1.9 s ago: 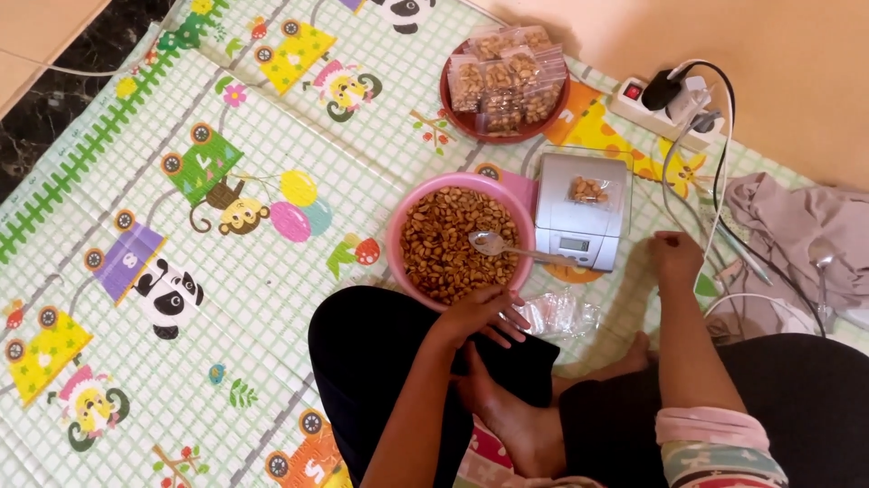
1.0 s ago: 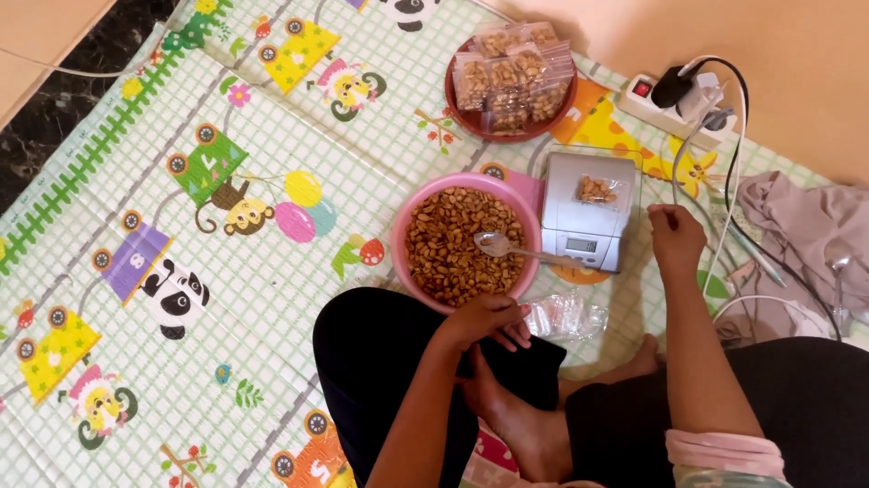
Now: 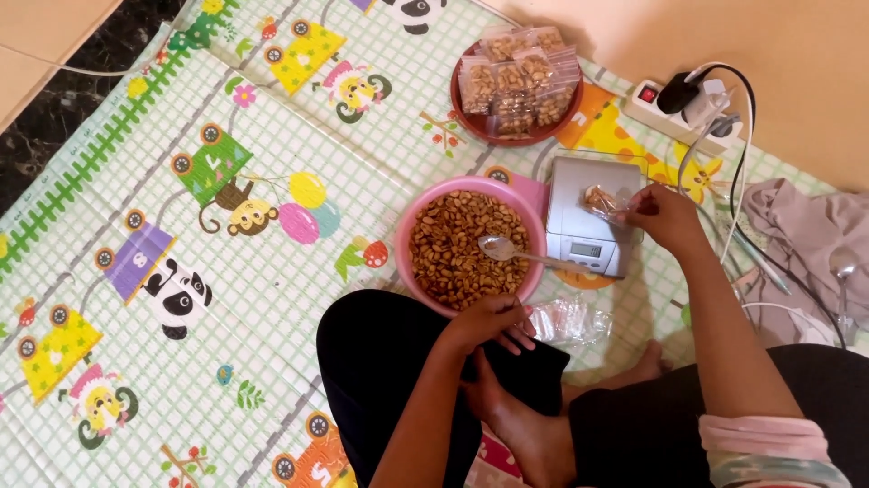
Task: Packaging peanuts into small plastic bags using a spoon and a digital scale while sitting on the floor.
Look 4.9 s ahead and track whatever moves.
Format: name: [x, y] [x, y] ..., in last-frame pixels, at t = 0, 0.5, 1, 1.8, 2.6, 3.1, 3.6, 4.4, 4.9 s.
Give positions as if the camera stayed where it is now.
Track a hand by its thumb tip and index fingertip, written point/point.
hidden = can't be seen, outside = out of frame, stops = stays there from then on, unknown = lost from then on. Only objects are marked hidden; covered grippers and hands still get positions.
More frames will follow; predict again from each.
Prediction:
small clear bag of peanuts: [603, 203] [587, 328] [562, 340] [554, 335] [552, 324] stops
left hand: [531, 307]/[520, 325] [574, 341]/[565, 308] [562, 336]/[566, 326] [546, 331]/[550, 323] [549, 323]/[547, 313] [543, 322]/[545, 311] [547, 316]/[545, 305] [551, 317]/[549, 307] [552, 323]/[548, 311]
right hand: [625, 218]/[632, 208] [607, 319]/[601, 301] [574, 341]/[578, 321] [563, 336]/[568, 324] [566, 325]/[568, 317] [565, 325]/[566, 314] [565, 321]/[564, 312] [568, 318]/[565, 315] [564, 323]/[558, 315]

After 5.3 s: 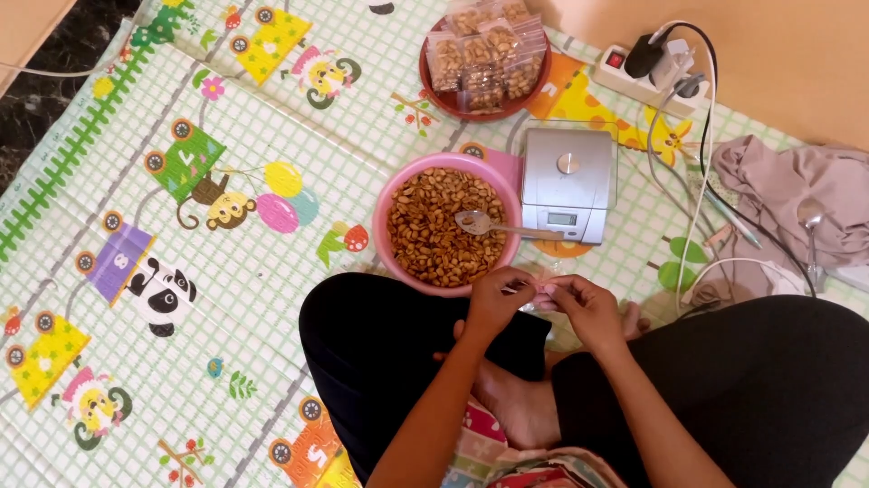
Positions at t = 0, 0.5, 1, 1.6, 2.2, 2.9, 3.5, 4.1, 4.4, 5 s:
small clear bag of peanuts: [540, 290] [541, 290] [541, 288] [539, 285] [542, 286] [539, 277] stops
right hand: [549, 288]/[546, 282] [559, 282]/[553, 278] [554, 303]/[556, 283] [551, 294]/[551, 284] [552, 288]/[552, 273] [551, 296]/[556, 268] [545, 300]/[547, 270] [550, 297]/[552, 285] [547, 293]/[551, 279] [547, 297]/[546, 281]

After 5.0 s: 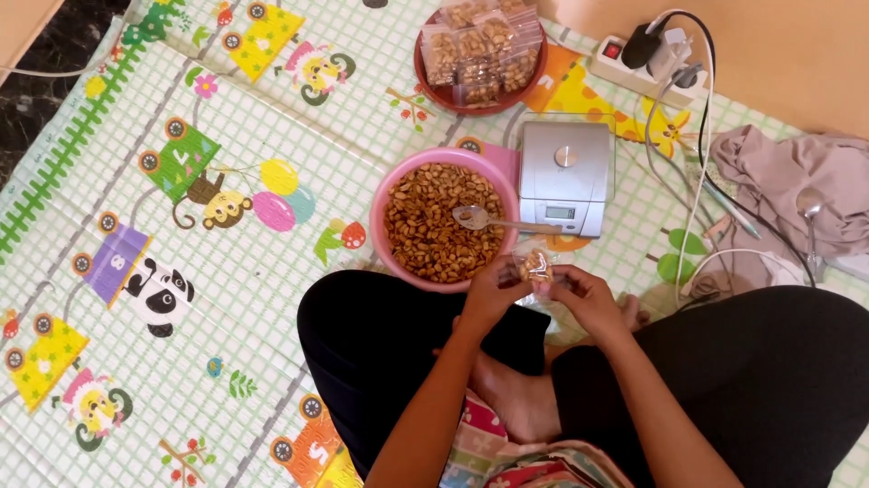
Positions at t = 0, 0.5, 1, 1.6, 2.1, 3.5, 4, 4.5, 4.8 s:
small clear bag of peanuts: [535, 266] [533, 266] [533, 265] [534, 267] [534, 270] [543, 272] [548, 273] [560, 267] [594, 231]
left hand: [539, 286]/[527, 261] [536, 281]/[528, 262] [538, 280]/[525, 255] [534, 276]/[526, 260] [530, 279]/[524, 267] [542, 295]/[534, 271] [541, 300]/[535, 266] [539, 297]/[539, 257] [539, 294]/[543, 272]
right hand: [545, 290]/[544, 274] [545, 289]/[545, 271] [544, 290]/[546, 269] [543, 289]/[547, 272] [550, 286]/[549, 276] [550, 279]/[554, 263] [554, 279]/[558, 256] [564, 271]/[573, 250] [602, 230]/[608, 212]

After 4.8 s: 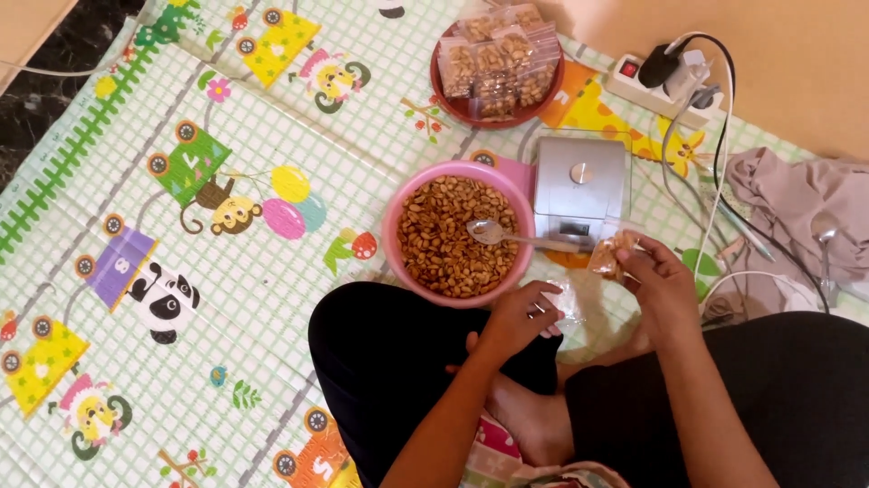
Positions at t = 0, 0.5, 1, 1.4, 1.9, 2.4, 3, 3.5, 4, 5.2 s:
small clear bag of peanuts: [612, 252] [541, 115] [491, 50] [496, 54] stops
small clear plastic bag: hidden hidden hidden hidden hidden hidden [561, 303] [568, 309] [570, 326] [564, 310]
left hand: [555, 314]/[560, 292] [564, 330]/[565, 321] [569, 318]/[562, 318] [569, 309]/[563, 311] [573, 335]/[568, 326] [559, 322]/[549, 325] [549, 317]/[545, 305] [546, 311]/[544, 297] [552, 317]/[559, 310] [556, 305]/[561, 294]
right hand: [623, 253]/[630, 234] [553, 120]/[555, 102] [491, 45]/[489, 35] [470, 83]/[481, 43] [475, 89]/[486, 51] [619, 252]/[620, 246] [582, 307]/[584, 293] [587, 304]/[571, 293] [572, 311]/[568, 300] [566, 317]/[577, 303]

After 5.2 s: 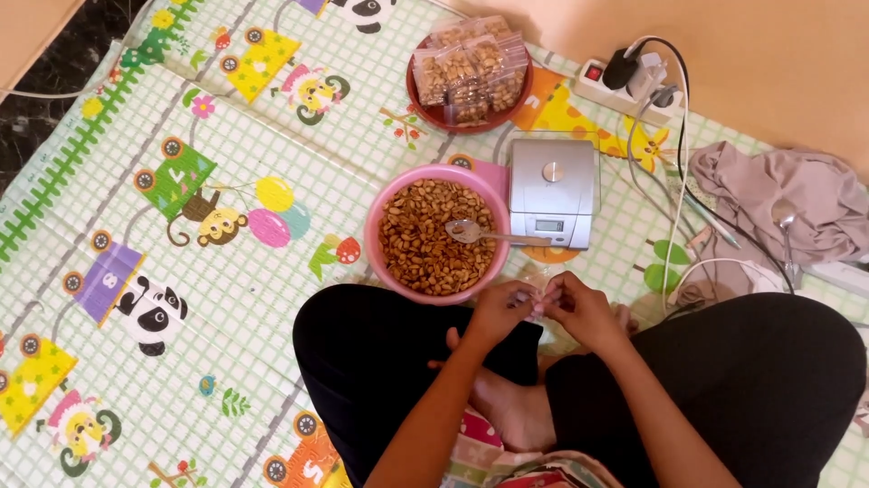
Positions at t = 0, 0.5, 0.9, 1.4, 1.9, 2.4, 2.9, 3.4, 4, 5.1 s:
small clear plastic bag: [538, 305] [532, 296] [532, 297] [540, 295] [546, 295] [547, 294] [543, 293] [539, 292] [533, 297] [414, 256]
left hand: [530, 300]/[534, 290] [527, 305]/[524, 292] [526, 308]/[524, 295] [526, 294]/[524, 283] [526, 290]/[528, 281] [521, 277]/[526, 280] [519, 278]/[521, 278] [541, 287]/[522, 272] [547, 306]/[533, 273] [434, 250]/[404, 233]
right hand: [540, 311]/[550, 297] [536, 310]/[544, 301] [542, 302]/[543, 298] [564, 289]/[549, 285] [582, 288]/[569, 287] [584, 289]/[574, 284] [582, 291]/[573, 283] [580, 294]/[570, 288] [548, 282]/[549, 272] [508, 219]/[497, 220]

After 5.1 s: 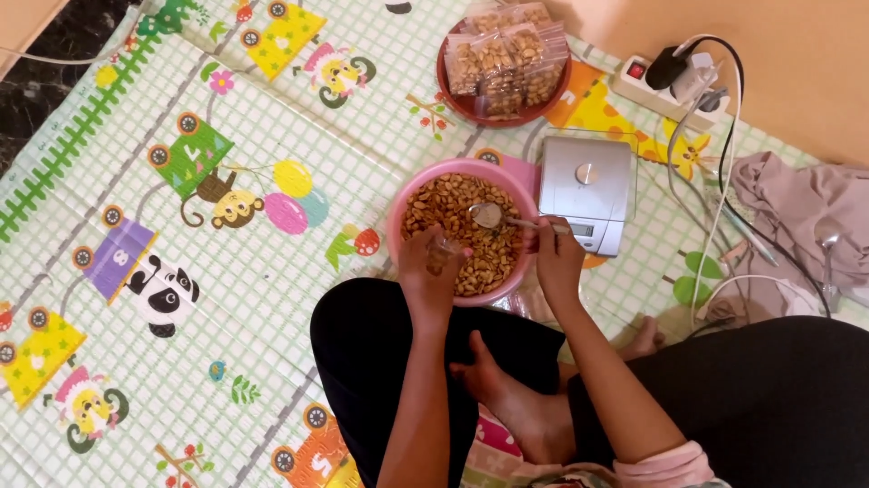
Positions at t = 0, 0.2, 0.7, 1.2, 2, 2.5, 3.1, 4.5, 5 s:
small clear plastic bag: [445, 253] [447, 253] [457, 252] [482, 256] [455, 242] [443, 243] [441, 245] [484, 264] [485, 265]
metal spoon: [516, 222] [512, 220] [532, 222] [550, 233] [548, 222] [515, 229] [513, 228] [545, 242] [544, 248]
left hand: [466, 248]/[435, 228] [469, 247]/[441, 226] [480, 249]/[453, 226] [506, 263]/[484, 230] [477, 243]/[443, 216] [463, 235]/[436, 217] [461, 235]/[435, 220] [512, 271]/[484, 236] [513, 270]/[489, 237]
right hand: [544, 221]/[531, 220] [534, 218]/[522, 220] [576, 220]/[558, 221] [597, 212]/[575, 226] [574, 224]/[564, 219] [535, 228]/[523, 227] [538, 224]/[526, 224] [570, 224]/[557, 237] [567, 237]/[557, 243]

